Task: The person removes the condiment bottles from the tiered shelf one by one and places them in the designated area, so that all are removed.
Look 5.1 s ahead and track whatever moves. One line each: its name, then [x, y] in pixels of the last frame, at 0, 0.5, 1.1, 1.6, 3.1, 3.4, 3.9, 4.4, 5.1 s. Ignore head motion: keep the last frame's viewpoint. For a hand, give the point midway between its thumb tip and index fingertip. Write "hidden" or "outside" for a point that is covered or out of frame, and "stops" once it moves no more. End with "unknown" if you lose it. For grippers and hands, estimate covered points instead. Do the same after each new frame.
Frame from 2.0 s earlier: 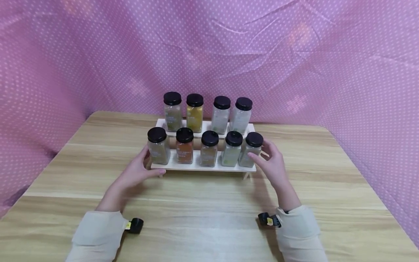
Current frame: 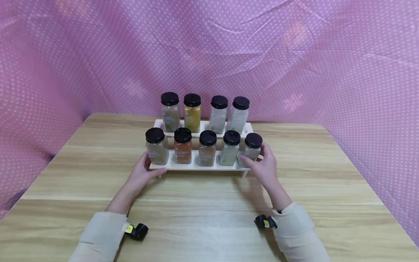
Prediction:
gray spice jar with black lid: [250, 151] [261, 152] [272, 150] [266, 142] [259, 134] stops
right hand: [245, 150] [257, 152] [268, 150] [262, 142] [255, 134] stops

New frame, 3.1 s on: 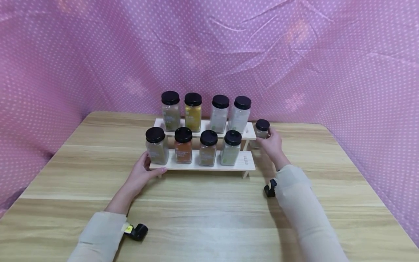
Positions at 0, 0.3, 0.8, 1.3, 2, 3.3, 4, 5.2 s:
right hand: [256, 134] [255, 134] [255, 134] [253, 133] [254, 134] [262, 138] [262, 144] [235, 147]

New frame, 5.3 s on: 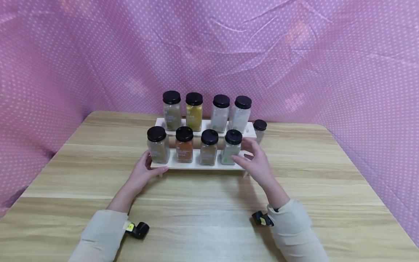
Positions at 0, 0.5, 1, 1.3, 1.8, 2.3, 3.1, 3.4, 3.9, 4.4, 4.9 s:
pale green spice jar with black lid: [231, 148] [231, 148] [231, 147] [231, 147] [231, 148] [235, 148] [254, 155] [266, 157] [275, 154] [280, 152] [282, 148]
right hand: [234, 147] [228, 147] [226, 146] [226, 146] [225, 146] [230, 147] [250, 154] [262, 156] [271, 154] [276, 150] [277, 147]

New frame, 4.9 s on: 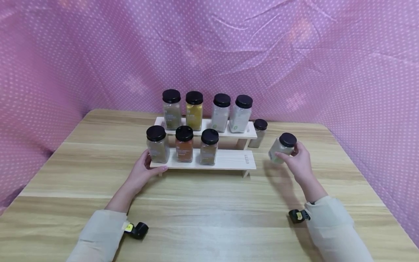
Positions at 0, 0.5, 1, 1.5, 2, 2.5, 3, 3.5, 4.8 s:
pale green spice jar with black lid: [283, 148] [282, 145] [279, 140] [281, 137] stops
right hand: [277, 147] [277, 143] [276, 138] [278, 134] [278, 135] [278, 135] [279, 135] [280, 135] [275, 139]

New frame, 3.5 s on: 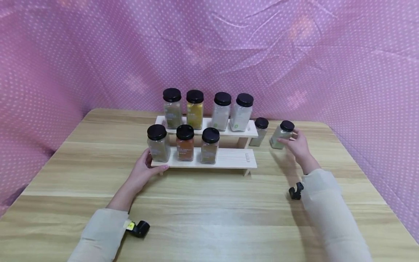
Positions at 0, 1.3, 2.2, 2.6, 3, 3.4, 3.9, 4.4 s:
right hand: [281, 133] [276, 137] [252, 145] [235, 147] [222, 147] [210, 147] [206, 147] [205, 145]

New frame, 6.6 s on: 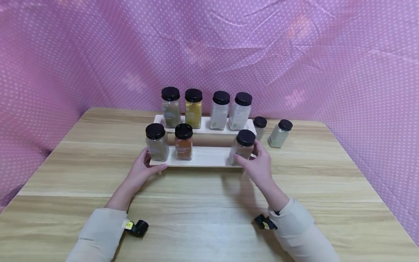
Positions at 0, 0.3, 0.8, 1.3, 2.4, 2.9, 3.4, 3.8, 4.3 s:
brown spice jar with black lid: [242, 148] [256, 148] [278, 148] [294, 146] [305, 137] stops
right hand: [237, 148] [250, 148] [272, 148] [287, 145] [299, 136] stops

